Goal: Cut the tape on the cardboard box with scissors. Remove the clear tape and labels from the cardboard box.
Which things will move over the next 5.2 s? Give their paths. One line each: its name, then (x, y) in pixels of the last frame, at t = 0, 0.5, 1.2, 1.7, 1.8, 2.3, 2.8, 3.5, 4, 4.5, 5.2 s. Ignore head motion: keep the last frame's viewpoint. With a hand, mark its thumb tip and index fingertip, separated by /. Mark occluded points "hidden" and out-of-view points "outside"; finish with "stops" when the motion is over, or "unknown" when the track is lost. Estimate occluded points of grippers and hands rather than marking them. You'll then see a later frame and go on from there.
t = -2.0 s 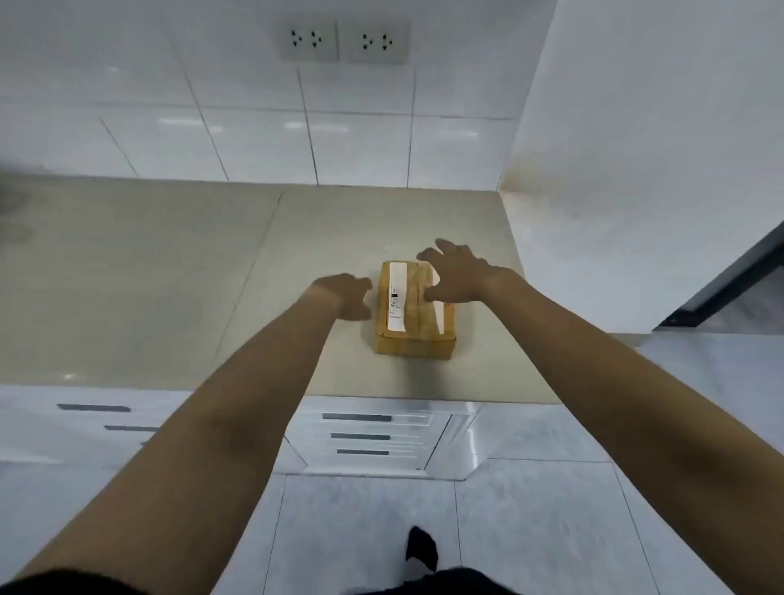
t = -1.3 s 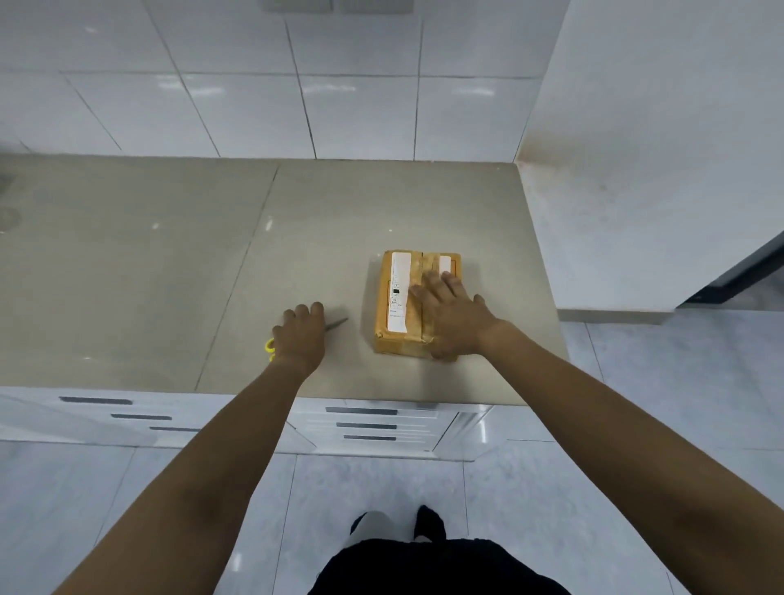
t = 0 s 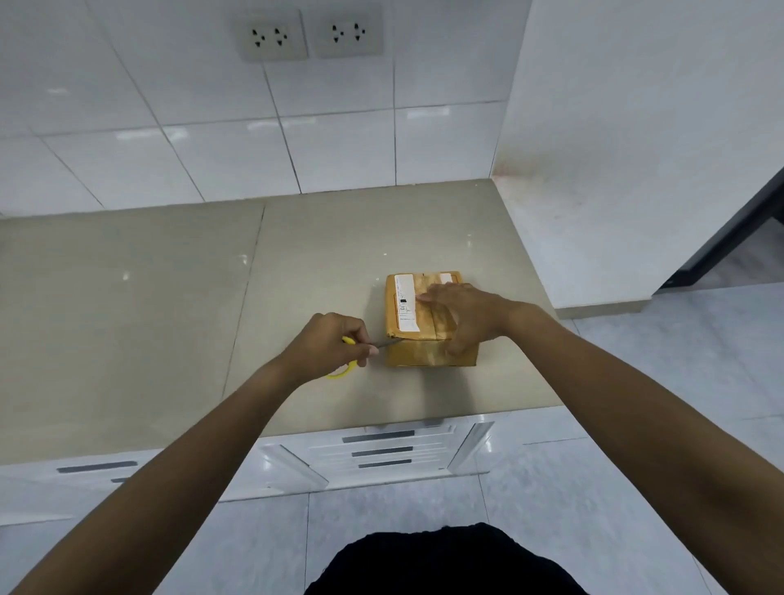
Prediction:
yellow-handled scissors: (361, 351) (369, 340) (367, 338) (384, 328) (377, 330) (353, 336) (342, 345) (325, 359) stops
left hand: (376, 349)/(367, 355) (392, 340)/(381, 341) (377, 334)/(377, 339) (385, 335)/(370, 336) (371, 329)/(360, 328) (338, 374)/(346, 338) (409, 372)/(408, 300) (427, 353)/(409, 297) (417, 347)/(409, 298) (417, 347)/(409, 299) (421, 340)/(417, 291)
right hand: (445, 355)/(422, 294) (442, 350)/(418, 294) (434, 343)/(413, 292) (435, 338)/(415, 292) (432, 336)/(415, 289) (437, 348)/(423, 293) (405, 353)/(428, 310) (426, 358)/(433, 343) (453, 307)/(460, 312) (436, 376)/(437, 337) (454, 308)/(455, 309)

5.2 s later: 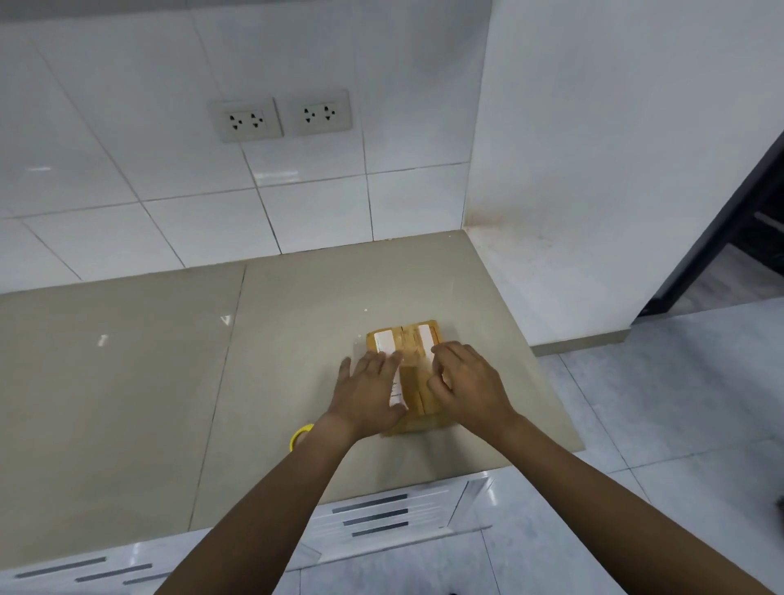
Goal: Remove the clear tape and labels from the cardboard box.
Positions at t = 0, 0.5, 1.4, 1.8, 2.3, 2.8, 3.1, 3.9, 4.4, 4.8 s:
brown cardboard box: (410, 373) (425, 412) (417, 402) (412, 404) (419, 402) stops
strip of clear tape: (419, 358) (433, 375) (390, 270) (310, 309) (313, 330) (274, 347) (252, 328) (278, 344) (289, 363) (282, 370)
left hand: (405, 400)/(398, 349) (422, 368)/(425, 370) (348, 257)/(352, 258) (294, 296)/(298, 296) (298, 306)/(308, 302) (266, 333)/(267, 331) (265, 323)/(269, 324) (267, 377)/(269, 374) (253, 426)/(273, 415) (239, 428)/(249, 425)
right hand: (434, 368)/(435, 367) (420, 387)/(438, 368) (399, 417)/(414, 377) (392, 401)/(407, 376) (343, 337)/(345, 335) (318, 347)/(309, 344) (275, 337)/(285, 355) (319, 336)/(319, 343) (339, 362)/(327, 361) (338, 356)/(335, 353)

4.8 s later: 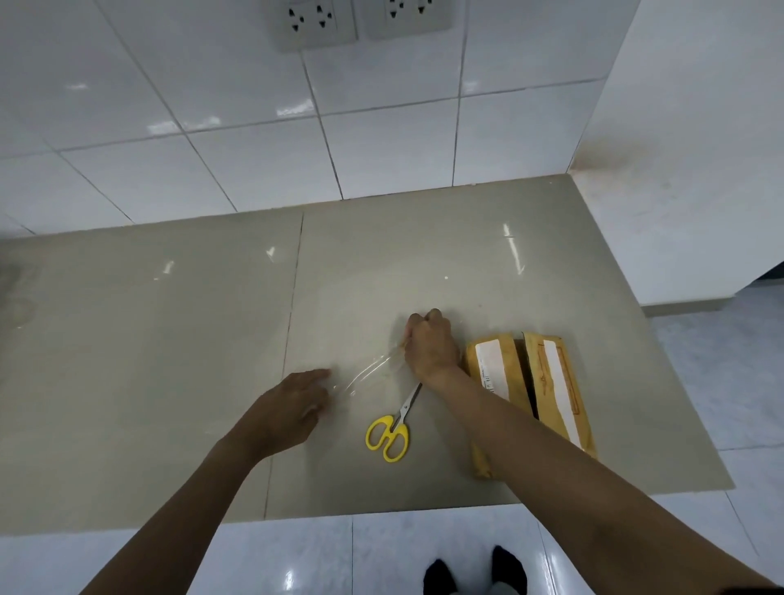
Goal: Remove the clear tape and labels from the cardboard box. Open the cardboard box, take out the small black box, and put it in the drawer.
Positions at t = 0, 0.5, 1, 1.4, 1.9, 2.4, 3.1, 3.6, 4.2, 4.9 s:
brown cardboard box: (529, 405) (529, 405) (545, 432) (514, 406) (481, 379) (456, 359) (455, 367) (453, 352) (461, 358) (471, 318)
strip of clear tape: (368, 371) (365, 381) (363, 393) stops
small black box: hidden hidden hidden hidden (567, 439) (567, 439) (567, 439) (567, 439) (481, 382) (528, 572)
left hand: (310, 413)/(320, 412) (438, 378)/(443, 342) (536, 350)/(476, 347) (475, 356)/(466, 335) (456, 355)/(437, 344) (408, 290)/(387, 326) (449, 344)/(433, 299) (423, 320)/(412, 289) (471, 446)/(436, 364) (436, 373)/(424, 338)
right hand: (418, 338)/(412, 332) (496, 328)/(507, 298) (556, 361)/(577, 327) (612, 356)/(607, 356) (527, 347)/(530, 368) (486, 423)/(490, 328) (484, 402)/(503, 324) (460, 353)/(482, 318) (456, 348)/(458, 320) (502, 453)/(486, 422)

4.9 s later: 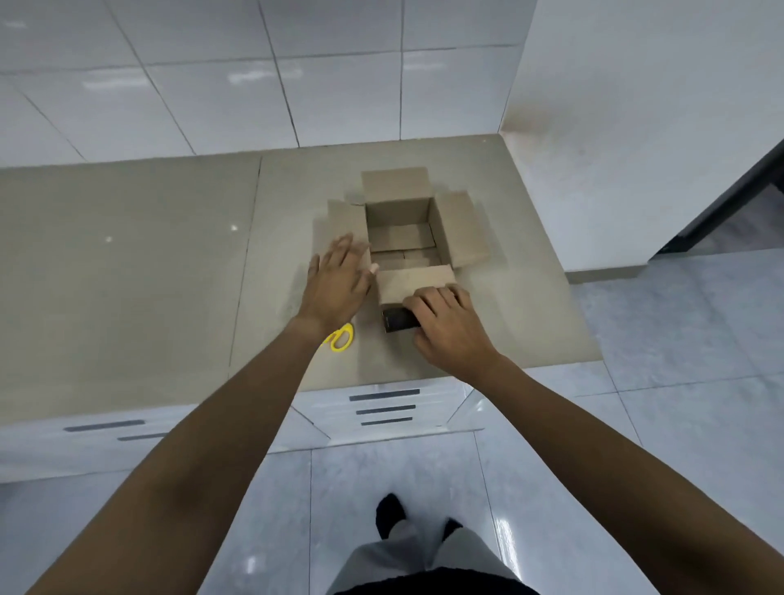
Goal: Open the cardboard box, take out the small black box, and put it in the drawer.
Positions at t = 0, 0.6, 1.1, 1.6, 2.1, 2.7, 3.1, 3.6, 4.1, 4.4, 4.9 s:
small black box: (410, 317) (426, 397) (428, 403) (424, 401) (421, 455) (407, 427) (406, 434) (450, 466) (450, 466) (450, 466) hidden
white drawer: (385, 395) (385, 395) (386, 400) (387, 414) (387, 431) (386, 452) (385, 453) (386, 457) (393, 458) (381, 422) (385, 402)
left hand: (372, 265)/(364, 242) (368, 401)/(381, 404) (358, 399)/(383, 397) (353, 401)/(385, 405) (370, 425)/(389, 437) (368, 453)/(392, 462) (369, 453)/(392, 463) (362, 449)/(384, 454) (366, 442)/(398, 448) (358, 418)/(394, 422) (354, 398)/(392, 379)
right hand: (424, 326)/(412, 305) (423, 368)/(403, 346) (436, 374)/(401, 337) (432, 373)/(401, 338) (427, 401)/(393, 380) (417, 415)/(403, 400) (416, 417)/(402, 406) (376, 395)/(379, 378) (392, 390)/(398, 343) stops

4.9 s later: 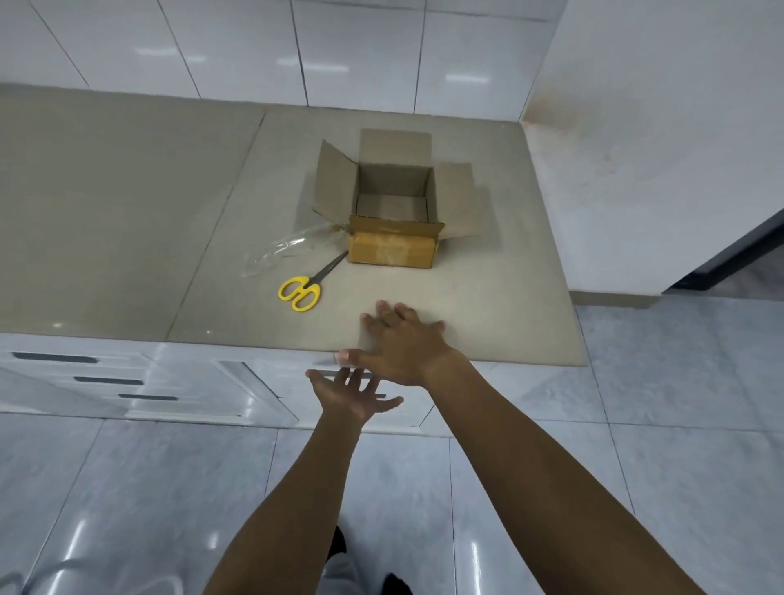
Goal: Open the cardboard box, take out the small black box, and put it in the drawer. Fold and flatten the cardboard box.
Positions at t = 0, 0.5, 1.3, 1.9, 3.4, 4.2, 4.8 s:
brown cardboard box: (394, 210) (394, 210) (394, 210) (398, 161) (395, 183) (393, 178) (396, 174)
left hand: (312, 366)/(359, 354) (316, 337)/(326, 370) (306, 134)/(335, 160) (313, 94)/(347, 142) (403, 131)/(402, 124) (400, 133)/(396, 125) (415, 133)/(411, 105)
right hand: (343, 352)/(365, 314) (340, 341)/(362, 311) (485, 129)/(481, 146) (462, 143)/(451, 141) (412, 145)/(424, 132) (403, 116)/(413, 132) (425, 142)/(422, 142)

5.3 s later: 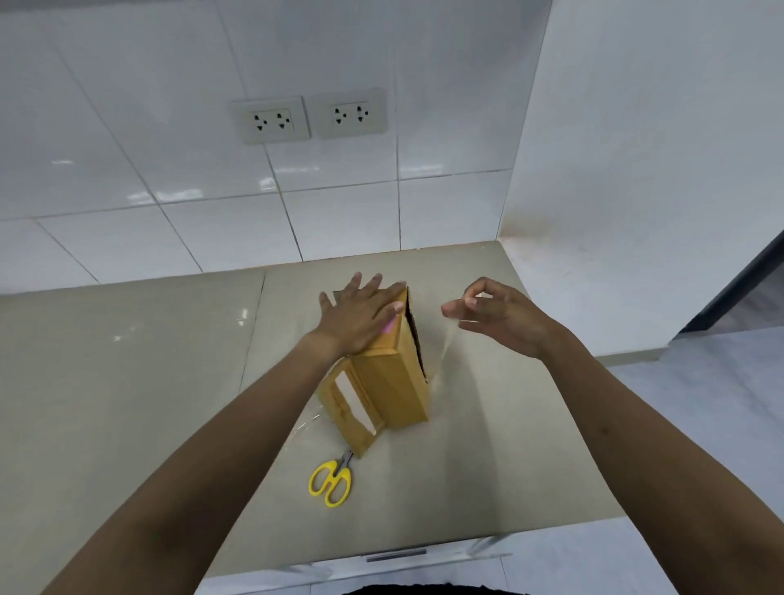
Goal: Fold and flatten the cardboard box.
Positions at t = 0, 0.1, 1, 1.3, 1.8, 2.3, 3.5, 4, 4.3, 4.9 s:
brown cardboard box: (386, 368) (387, 362) (370, 380) (370, 380) (374, 383) (375, 396) (353, 413) stops
strip of clear tape: (443, 347) (443, 341) (382, 318) (358, 322) (357, 306) (365, 305) (404, 281) (425, 314) (441, 323) (479, 405)
left hand: (399, 301)/(400, 279) (399, 294)/(389, 274) (317, 323)/(321, 301) (369, 319)/(349, 303) (330, 308)/(351, 313) (334, 308)/(359, 308) (343, 263)/(368, 268) (398, 288)/(415, 297) (424, 275)/(435, 294) (456, 351)/(464, 359)
right hand: (463, 306)/(470, 307) (468, 297)/(472, 299) (348, 272)/(351, 274) (324, 288)/(324, 288) (376, 353)/(368, 304) (390, 390)/(385, 323) (393, 409)/(374, 345) (462, 353)/(491, 297) (456, 363)/(464, 354) (503, 450)/(505, 444)

